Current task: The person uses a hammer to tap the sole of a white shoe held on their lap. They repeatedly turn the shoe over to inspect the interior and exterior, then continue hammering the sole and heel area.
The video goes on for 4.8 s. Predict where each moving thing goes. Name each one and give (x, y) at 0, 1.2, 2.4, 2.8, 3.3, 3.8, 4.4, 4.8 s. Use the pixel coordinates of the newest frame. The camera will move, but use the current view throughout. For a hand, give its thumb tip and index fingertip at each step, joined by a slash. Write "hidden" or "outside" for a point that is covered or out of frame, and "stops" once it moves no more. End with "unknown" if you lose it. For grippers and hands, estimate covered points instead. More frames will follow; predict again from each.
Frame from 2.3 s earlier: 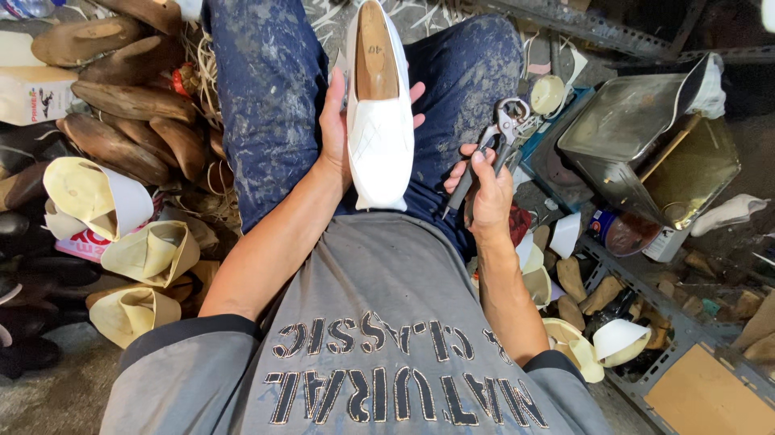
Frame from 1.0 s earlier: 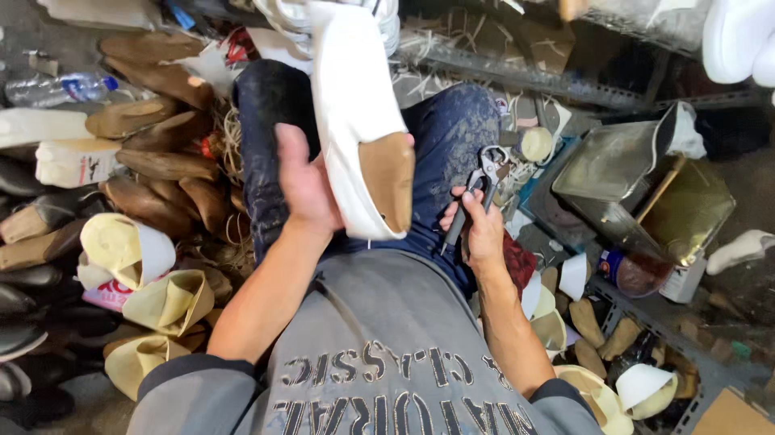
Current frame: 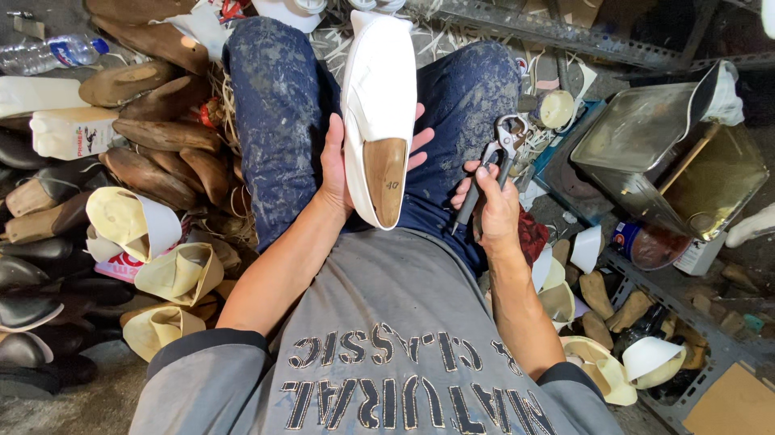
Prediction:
white shoe on wooden last: (380, 118) (378, 124) (396, 146) (382, 126) (372, 117) (379, 119) stops
metal pincers with dark handles: (490, 167) (497, 165) hidden (452, 233) stops
left hand: (333, 120)/(396, 102) (337, 110)/(401, 109) (373, 132)/(416, 130) (332, 112)/(405, 112) (318, 105)/(396, 102) (315, 106)/(401, 99) stops
right hand: (481, 176)/(469, 171) (487, 175)/(473, 171) (411, 167)/(422, 157) (473, 117)/(491, 84) (485, 111)/(499, 81) stops

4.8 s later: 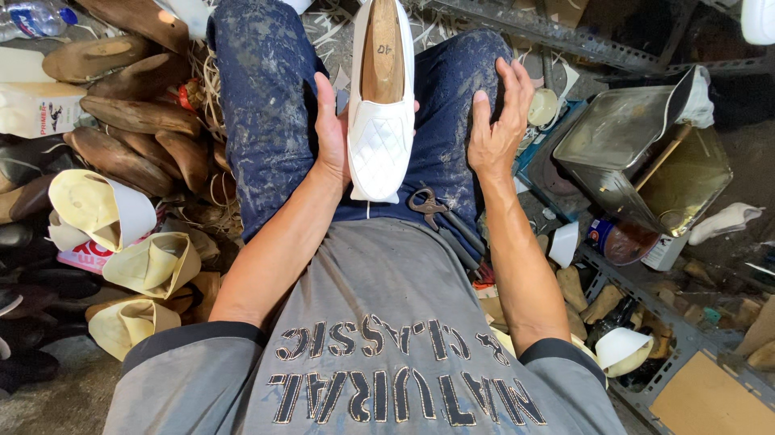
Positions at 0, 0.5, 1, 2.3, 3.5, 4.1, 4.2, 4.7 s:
white shoe on wooden last: (381, 101) (387, 103) (392, 106) (354, 144) (350, 150) (404, 175) (403, 185) (373, 130)
left hand: (315, 87)/(402, 84) (350, 95)/(411, 93) (372, 113)/(409, 89) (299, 144)/(358, 103) (298, 145)/(360, 110) (303, 162)/(328, 86) (347, 136)/(381, 106) (343, 114)/(393, 92)
right hand: (485, 98)/(500, 69) (486, 97)/(502, 68) (486, 96)/(501, 67) (411, 195)/(412, 168) (393, 199)/(394, 186) (460, 111)/(428, 101) (450, 79)/(416, 85) (471, 59)/(478, 33)

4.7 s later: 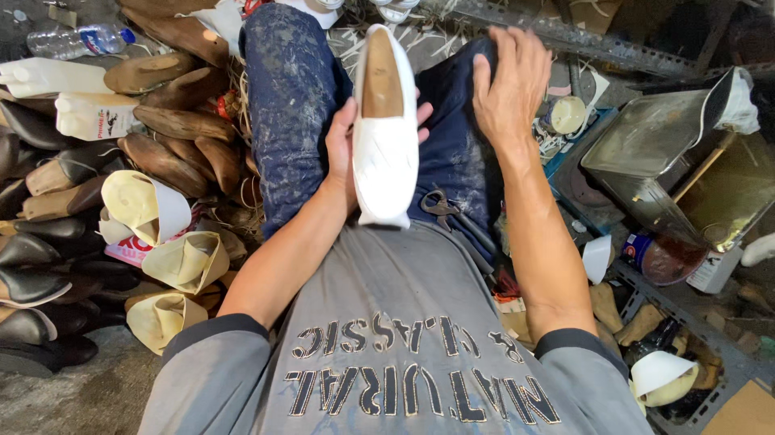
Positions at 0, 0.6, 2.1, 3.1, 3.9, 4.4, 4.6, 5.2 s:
left hand: (355, 111)/(404, 92) (349, 97)/(397, 82) (342, 95)/(406, 86) (347, 97)/(410, 86) (342, 95)/(403, 86) stops

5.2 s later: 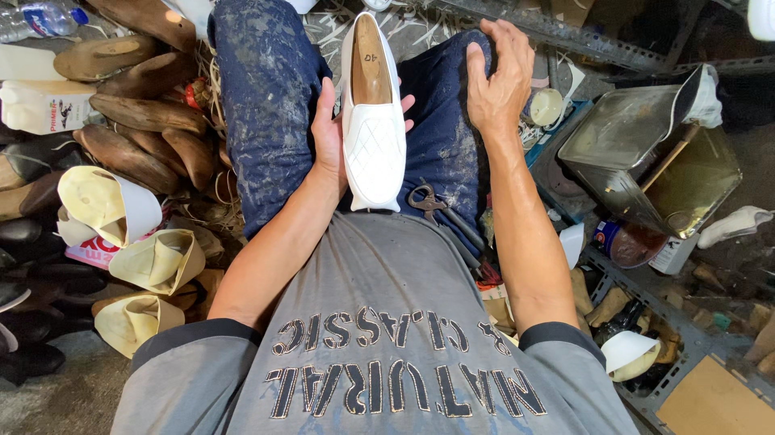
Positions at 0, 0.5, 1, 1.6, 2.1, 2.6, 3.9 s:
white shoe on wooden last: (372, 114) (373, 115) (381, 109) (414, 116) (455, 147) (425, 136) (393, 115)
metal pincers with dark handles: (443, 217) (443, 217) (443, 217) (465, 230) (506, 219) (503, 183) hidden
left hand: (326, 90)/(386, 81) (324, 90)/(391, 80) (334, 151)/(399, 168) (433, 113)/(400, 52) (458, 178)/(460, 110) (436, 143)/(434, 69) (350, 116)/(347, 113)
right hand: (477, 53)/(482, 31) (477, 54)/(482, 32) (488, 63)/(487, 38) (478, 247)/(488, 239) (493, 250)/(477, 228) (488, 202)/(484, 198) (423, 128)/(433, 117)

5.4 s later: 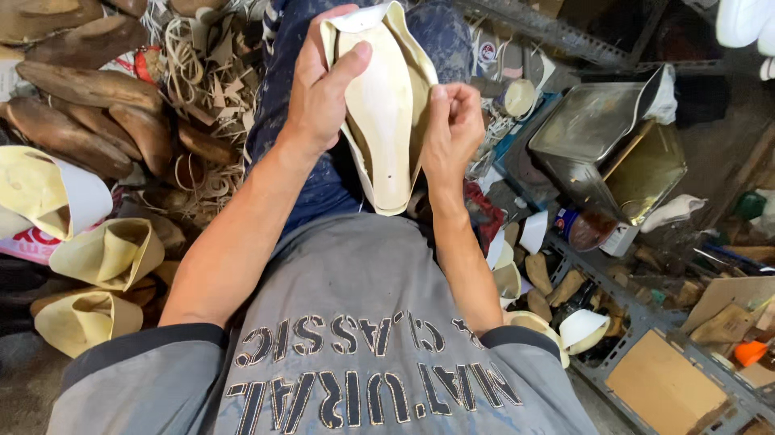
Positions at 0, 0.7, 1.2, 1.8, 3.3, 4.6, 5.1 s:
white shoe on wooden last: (380, 104) (405, 104) (417, 103) (424, 104) (389, 76) (388, 63) (384, 67)
left hand: (366, 54)/(358, 20) (436, 77)/(442, 48) (440, 77)/(444, 53) (439, 80)/(448, 52) (309, 114)/(296, 115) (266, 56)/(255, 59) (256, 56)/(253, 67)
right hand: (444, 97)/(441, 104) (440, 32)/(456, 29) (437, 52)/(448, 36) (479, 19)/outside (474, 106)/(490, 67) (480, 113)/(494, 63) (481, 105)/(499, 60)

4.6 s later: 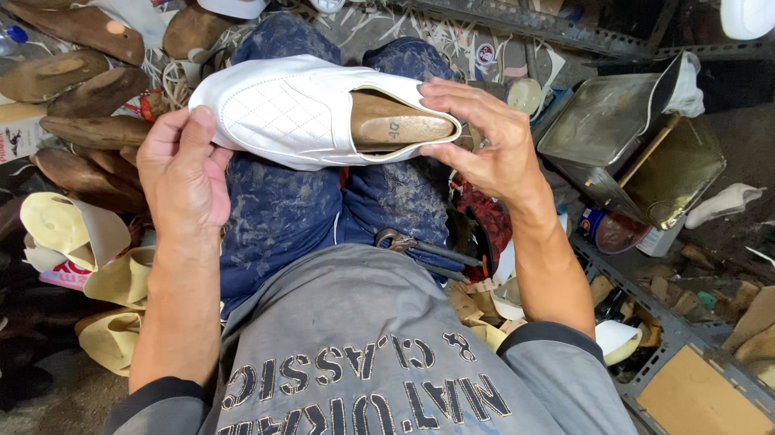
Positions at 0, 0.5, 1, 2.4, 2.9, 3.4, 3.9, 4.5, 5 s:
white shoe on wooden last: (322, 114) (319, 117) (318, 111) (318, 115) (316, 110) (320, 111) (321, 110) (344, 137) (372, 219)
left hand: (204, 118)/(200, 118) (198, 117)/(199, 126) (197, 109)/(206, 113) (216, 108)/(210, 116) (213, 106)/(210, 115) (218, 105)/(213, 113) (219, 104)/(212, 115) (234, 157)/(231, 175) (320, 279)/(292, 237)
right hand: (419, 158)/(427, 106) (420, 149)/(434, 102) (417, 148)/(431, 102) (429, 142)/(444, 101) (434, 136)/(446, 95) (432, 137)/(446, 96) (431, 138)/(447, 97) (282, 194)/(263, 161) (337, 256)/(348, 224)

